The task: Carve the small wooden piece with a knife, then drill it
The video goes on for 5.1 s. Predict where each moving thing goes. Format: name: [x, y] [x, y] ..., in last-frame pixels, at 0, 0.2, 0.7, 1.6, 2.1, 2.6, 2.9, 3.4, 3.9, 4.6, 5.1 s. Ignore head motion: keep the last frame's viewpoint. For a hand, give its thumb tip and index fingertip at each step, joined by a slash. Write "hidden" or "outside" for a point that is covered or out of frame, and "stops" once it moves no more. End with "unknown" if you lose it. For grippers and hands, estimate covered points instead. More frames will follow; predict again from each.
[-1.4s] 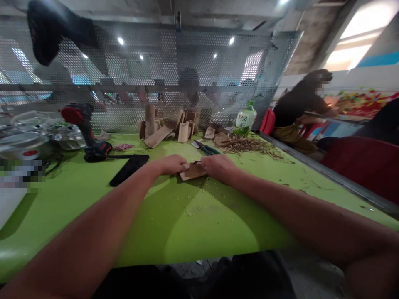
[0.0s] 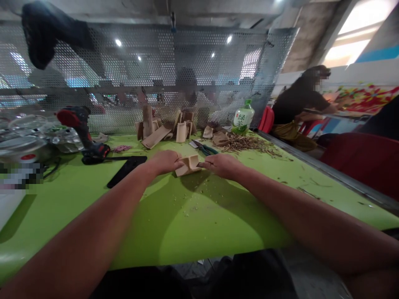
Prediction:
red and black utility knife: [203, 167] [199, 165] hidden hidden hidden hidden hidden [206, 169] [224, 172] [218, 156] [221, 163]
left hand: [182, 164]/[175, 166] [184, 164]/[179, 165] stops

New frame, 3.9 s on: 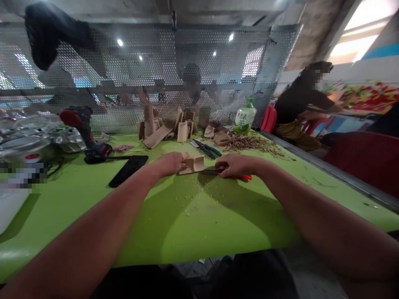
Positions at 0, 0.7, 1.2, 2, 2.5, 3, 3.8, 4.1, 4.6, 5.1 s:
red and black utility knife: [226, 172] [220, 156] [223, 163] [209, 165] [209, 163] [207, 165] stops
right hand: [223, 176]/[217, 171] [213, 156]/[213, 156] [212, 160]/[213, 164] [204, 166]/[209, 168] [204, 164]/[210, 166] [202, 166]/[209, 170] [203, 166]/[209, 169] [203, 165]/[210, 167] [203, 166]/[209, 168] [201, 169]/[209, 172]

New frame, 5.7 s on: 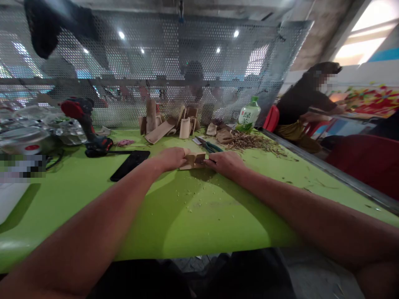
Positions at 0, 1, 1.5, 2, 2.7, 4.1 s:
small curved wooden piece: [193, 162] [194, 165] [194, 165] [194, 165] [193, 155] [190, 152]
red and black utility knife: [211, 161] [212, 156] [213, 155] [214, 153] [218, 148] [211, 159]
left hand: [186, 163]/[185, 161] [192, 164]/[189, 164] [191, 165]/[188, 165] [190, 166]/[190, 159] [189, 153]/[193, 147] [190, 151]/[192, 142]
right hand: [205, 162]/[212, 165] [206, 156]/[214, 160] [206, 155]/[215, 159] [208, 152]/[216, 156] [212, 147]/[219, 155] [204, 159]/[212, 163]

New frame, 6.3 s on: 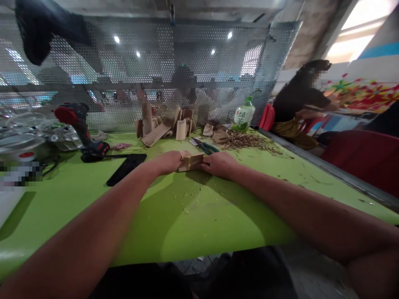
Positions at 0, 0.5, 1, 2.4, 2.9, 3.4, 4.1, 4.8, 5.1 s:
small curved wooden piece: [190, 162] [194, 158] [201, 148] hidden hidden hidden [177, 140] [182, 132] [184, 128]
red and black utility knife: [205, 164] [212, 155] [221, 153] hidden [207, 161] stops
red and black cordless drill: [81, 129] [81, 129] [81, 129] [81, 129] [89, 129] [219, 73] [244, 169] [238, 171] [237, 171]
left hand: [183, 162]/[187, 162] [188, 160]/[190, 158] [195, 159]/[199, 141] unknown
right hand: [199, 166]/[204, 168] [204, 160]/[203, 154] [206, 153]/[212, 151] [69, 134]/[86, 128] [75, 131]/[76, 125] [199, 71]/[199, 71] [224, 172]/[224, 169] [215, 172]/[217, 171] [215, 172]/[217, 171]

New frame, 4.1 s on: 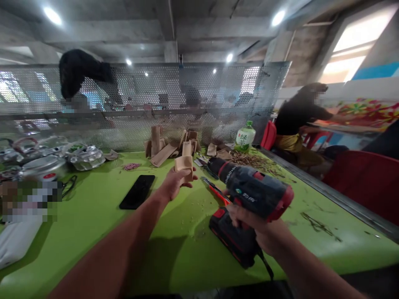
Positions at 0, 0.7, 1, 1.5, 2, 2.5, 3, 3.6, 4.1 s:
small curved wooden piece: [184, 167] [189, 162] [191, 158] stops
red and black cordless drill: [246, 203] [240, 205] stops
left hand: [191, 171]/[193, 167] [199, 167]/[198, 166] [200, 165]/[199, 165] [200, 164]/[199, 163] [200, 165]/[199, 163] [198, 167]/[199, 166] [192, 171]/[196, 169] stops
right hand: [228, 207]/[228, 201] [220, 206]/[222, 203] [220, 206]/[222, 202] [220, 205]/[221, 200] [220, 205]/[225, 209] [221, 204]/[220, 201] [220, 205]/[220, 198] [222, 203]/[222, 204] [221, 204]/[222, 204]

